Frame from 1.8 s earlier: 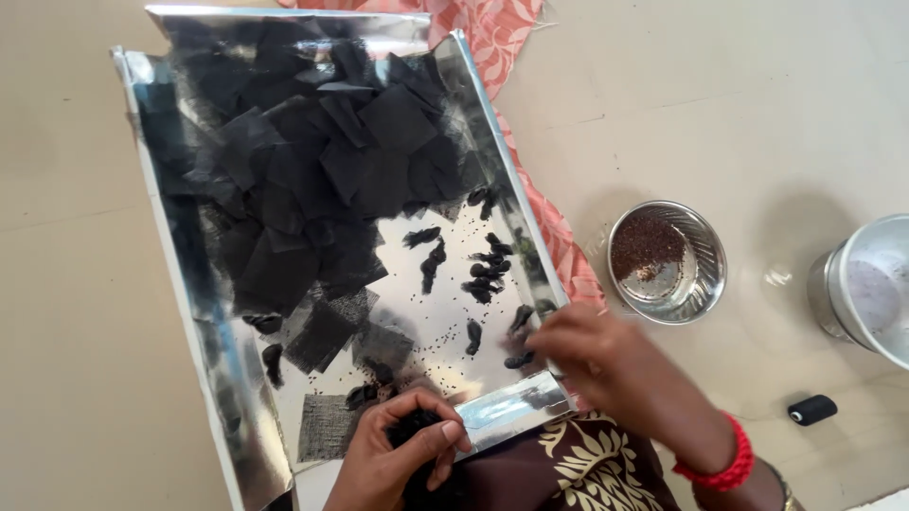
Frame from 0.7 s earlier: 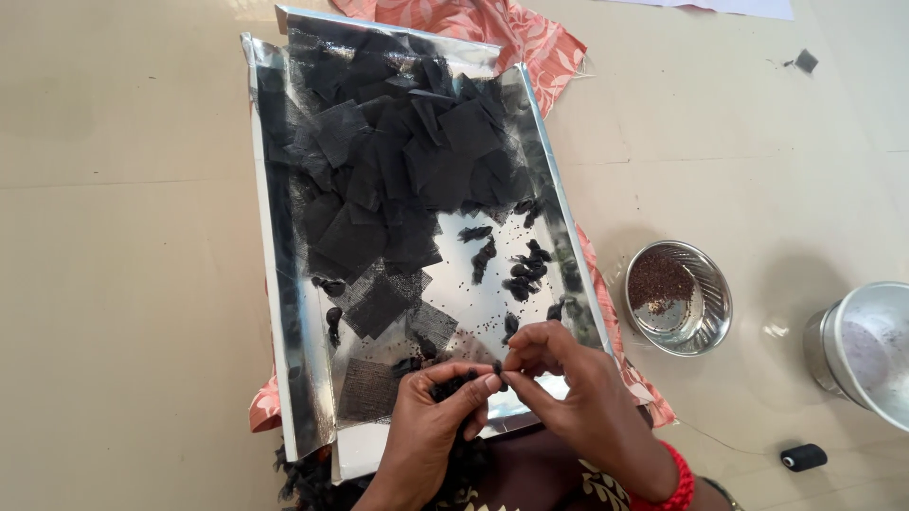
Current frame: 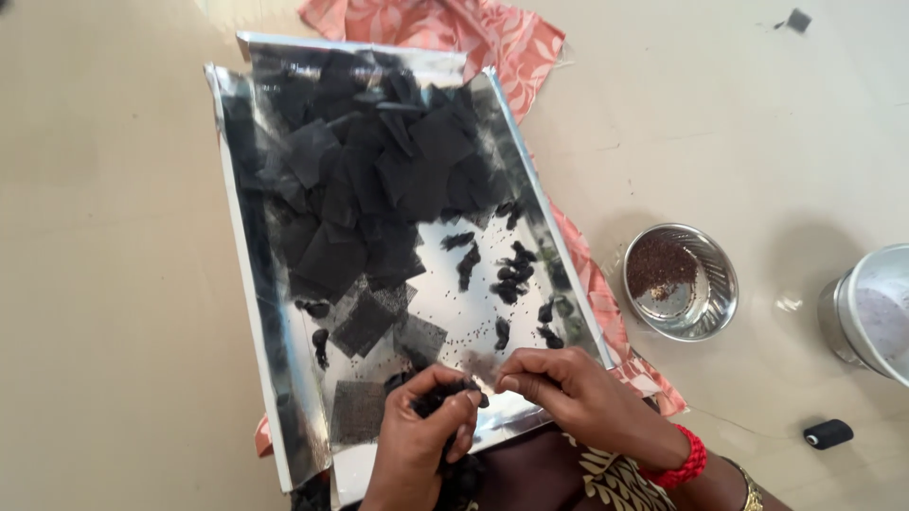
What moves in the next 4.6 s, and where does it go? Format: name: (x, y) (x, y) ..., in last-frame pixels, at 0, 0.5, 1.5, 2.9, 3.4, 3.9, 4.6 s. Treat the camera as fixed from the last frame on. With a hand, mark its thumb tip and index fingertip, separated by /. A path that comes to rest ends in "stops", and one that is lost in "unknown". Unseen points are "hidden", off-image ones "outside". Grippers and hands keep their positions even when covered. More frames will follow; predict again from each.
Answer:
left hand: (470, 393)/(471, 390) (478, 397)/(480, 389) (474, 392)/(474, 385) (459, 390)/(462, 384) (446, 386)/(455, 382) (468, 409)/(466, 403) (478, 417)/(484, 414)
right hand: (505, 386)/(501, 388) (524, 357)/(501, 348) (516, 372)/(495, 354) (519, 388)/(492, 365) (503, 414)/(457, 396) (692, 379)/(673, 377) (555, 295)/(556, 259)

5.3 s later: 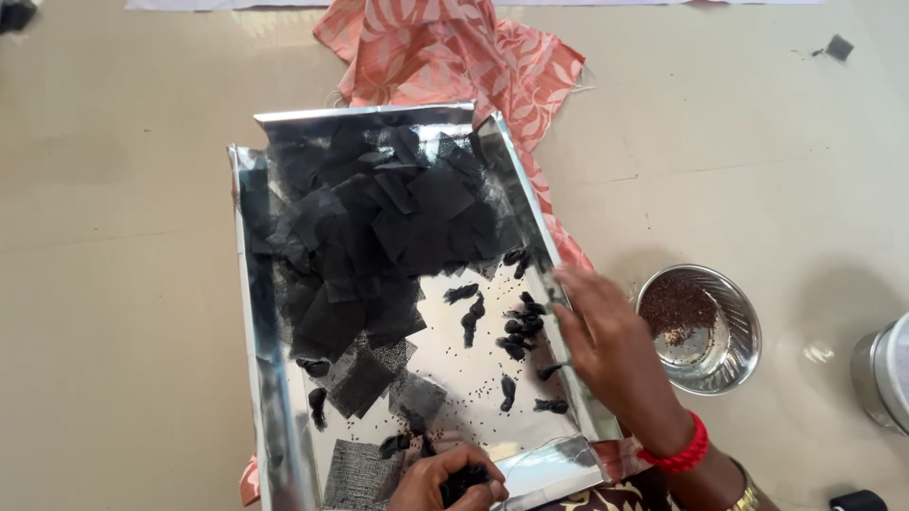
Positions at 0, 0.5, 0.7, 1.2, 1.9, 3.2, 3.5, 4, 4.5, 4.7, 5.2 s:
black garland of tied cloth bundles: (463, 484) (459, 486) (455, 489) (464, 506) (472, 507) outside (399, 502) (399, 490) (402, 492) (393, 483) (401, 497)
small black cloth bundle: hidden hidden hidden hidden hidden hidden (441, 462) (432, 454) (437, 454) (423, 451) (441, 468)
left hand: (491, 483)/(493, 485) (486, 489)/(491, 489) (486, 494)/(490, 493) (479, 510)/(495, 506) outside/(500, 507) outside (425, 470)/(437, 463) (431, 467)/(437, 460) (436, 468)/(442, 462) (429, 465)/(431, 458) (433, 477)/(438, 469)
right hand: (555, 314)/(555, 274) (524, 299)/(500, 263) (523, 340)/(494, 305) (457, 347)/(443, 324) (324, 434)/(313, 427) (445, 488)/(429, 459) (451, 473)/(444, 461) (455, 483)/(442, 459) (451, 477)/(443, 461) (457, 492)/(435, 461) (457, 485)/(451, 474)

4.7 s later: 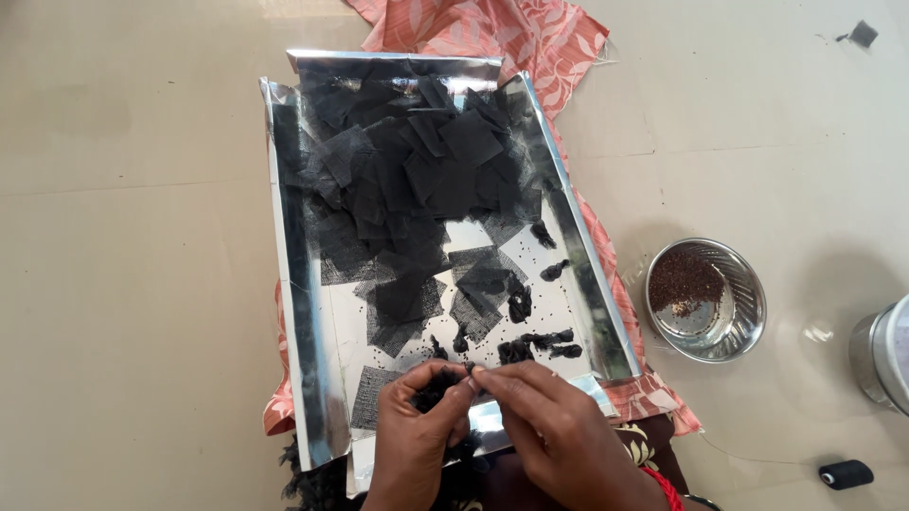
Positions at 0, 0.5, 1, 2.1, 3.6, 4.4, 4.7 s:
small black cloth bundle: (469, 369) (486, 384) (477, 379) (481, 387) hidden hidden hidden
left hand: (472, 383)/(472, 380) (478, 393)/(481, 389) (472, 389)/(470, 383) (475, 387)/(476, 386) (448, 379)/(457, 376) (488, 388)/(486, 387) (475, 375)/(480, 375)
right hand: (504, 402)/(484, 373) (505, 395)/(498, 387) (501, 404)/(480, 375) (533, 368)/(521, 376) (630, 331)/(620, 335) (543, 364)/(518, 327) (511, 400)/(467, 348)

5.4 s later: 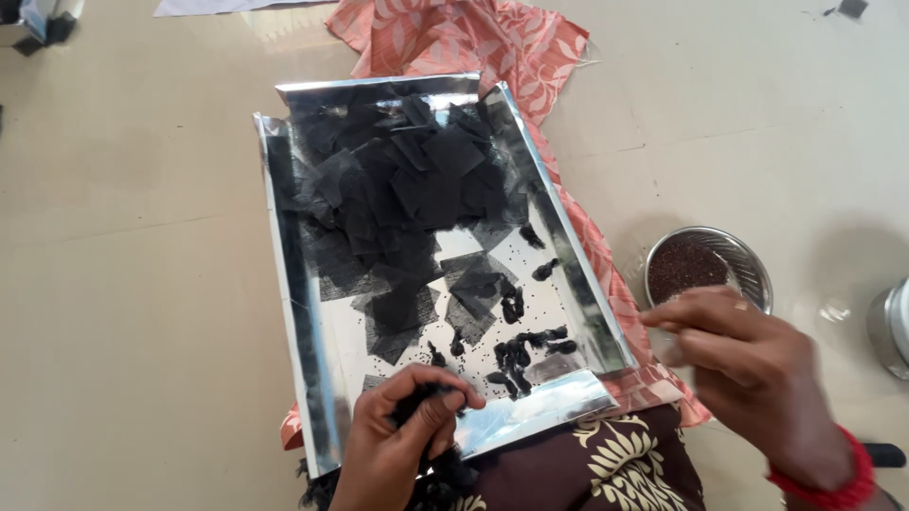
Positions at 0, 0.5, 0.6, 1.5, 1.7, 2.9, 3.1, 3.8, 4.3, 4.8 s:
black garland of tied cloth bundles: (422, 412) (449, 429) (435, 426) (440, 422) (433, 424) (441, 410) (440, 408) (431, 400) (440, 401) (457, 408)
small black cloth bundle: hidden hidden hidden hidden hidden (473, 373) (471, 373) (464, 391) hidden hidden
left hand: (455, 395)/(466, 393) (487, 425)/(486, 415) (474, 419)/(467, 411) (474, 413)/(482, 406) (478, 424)/(473, 415) (469, 381)/(475, 375) (472, 386)/(473, 381) (463, 397)/(460, 388) (468, 397)/(470, 392) (476, 400)/(480, 385)
right hand: (684, 346)/(670, 351) (536, 457)/(508, 427) (543, 467)/(519, 455) (577, 379)/(554, 371) (653, 367)/(655, 372) (492, 374)/(483, 368) (488, 388)/(482, 377) (511, 381)/(503, 395) (519, 359)/(503, 355) (501, 380)/(488, 367)

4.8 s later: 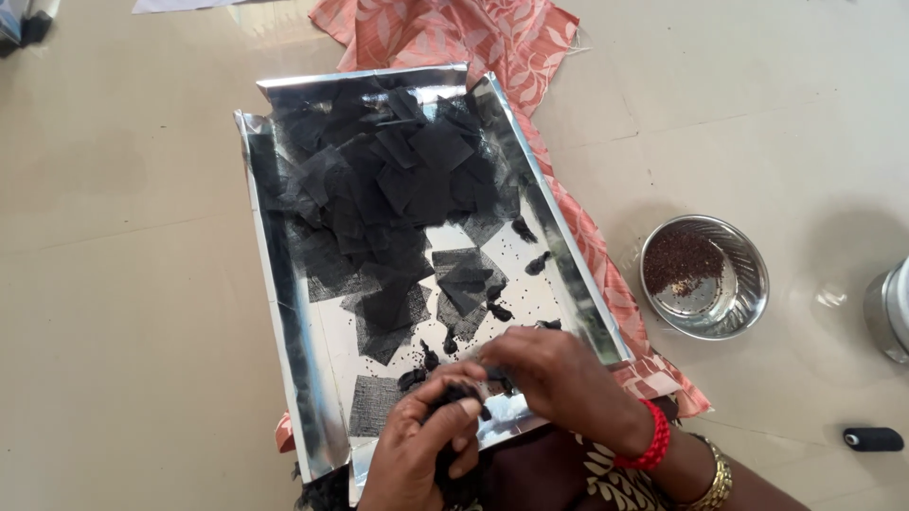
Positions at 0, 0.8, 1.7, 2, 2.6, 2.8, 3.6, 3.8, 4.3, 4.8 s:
black garland of tied cloth bundles: (453, 413) (433, 399) (410, 404) (433, 421) (408, 409) (403, 410) (420, 401) (427, 403) (427, 415) (420, 407)
left hand: (472, 404)/(476, 390) (448, 379)/(458, 371) (451, 390)/(442, 388) (465, 404)/(467, 399) (445, 396)/(448, 392) (439, 399)/(445, 392) (448, 383)/(453, 379) (456, 390)/(457, 384) (458, 396)/(463, 392) (441, 390)/(449, 387)
right hand: (497, 384)/(484, 371) (500, 408)/(458, 397) (525, 435)/(500, 425) (513, 334)/(499, 271) (479, 451)/(444, 404) (525, 395)/(504, 402) (635, 328)/(612, 296) (509, 413)/(484, 395) (574, 332)/(552, 319) (497, 415)/(454, 374)

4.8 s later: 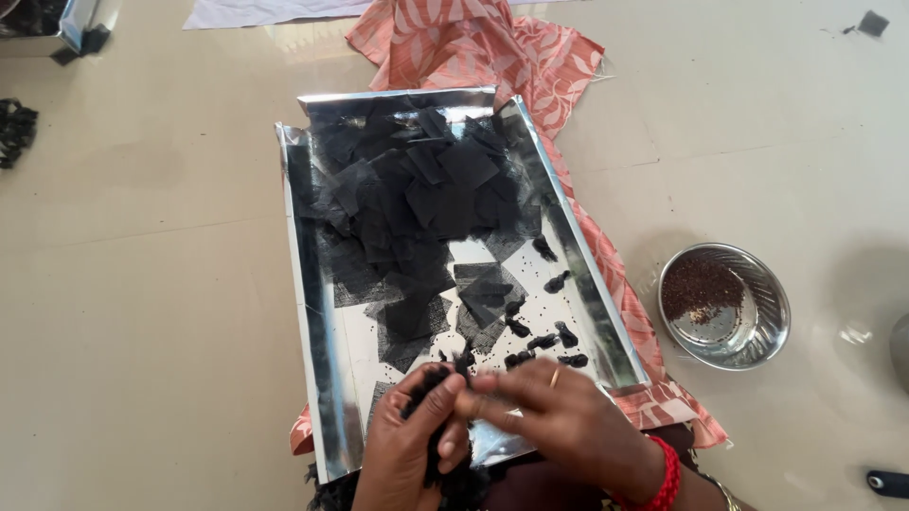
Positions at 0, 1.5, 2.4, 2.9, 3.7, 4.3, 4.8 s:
black garland of tied cloth bundles: (433, 402) outside (447, 415) (422, 405) (445, 402) (463, 389) (479, 397)
small black cloth bundle: hidden (446, 403) (474, 399) (457, 379) (482, 393) (503, 377) (524, 383)
left hand: (455, 385)/(463, 383) outside/(551, 509) (486, 411)/(489, 412) (451, 388)/(445, 386) (478, 395)/(463, 393) (494, 380)/(481, 378) (507, 392)/(505, 385)
right hand: (511, 413)/(470, 370) (456, 416)/(455, 389) (498, 419)/(490, 409) (482, 420)/(466, 371) (732, 302)/(727, 300) (526, 389)/(514, 394) (533, 369)/(504, 357)

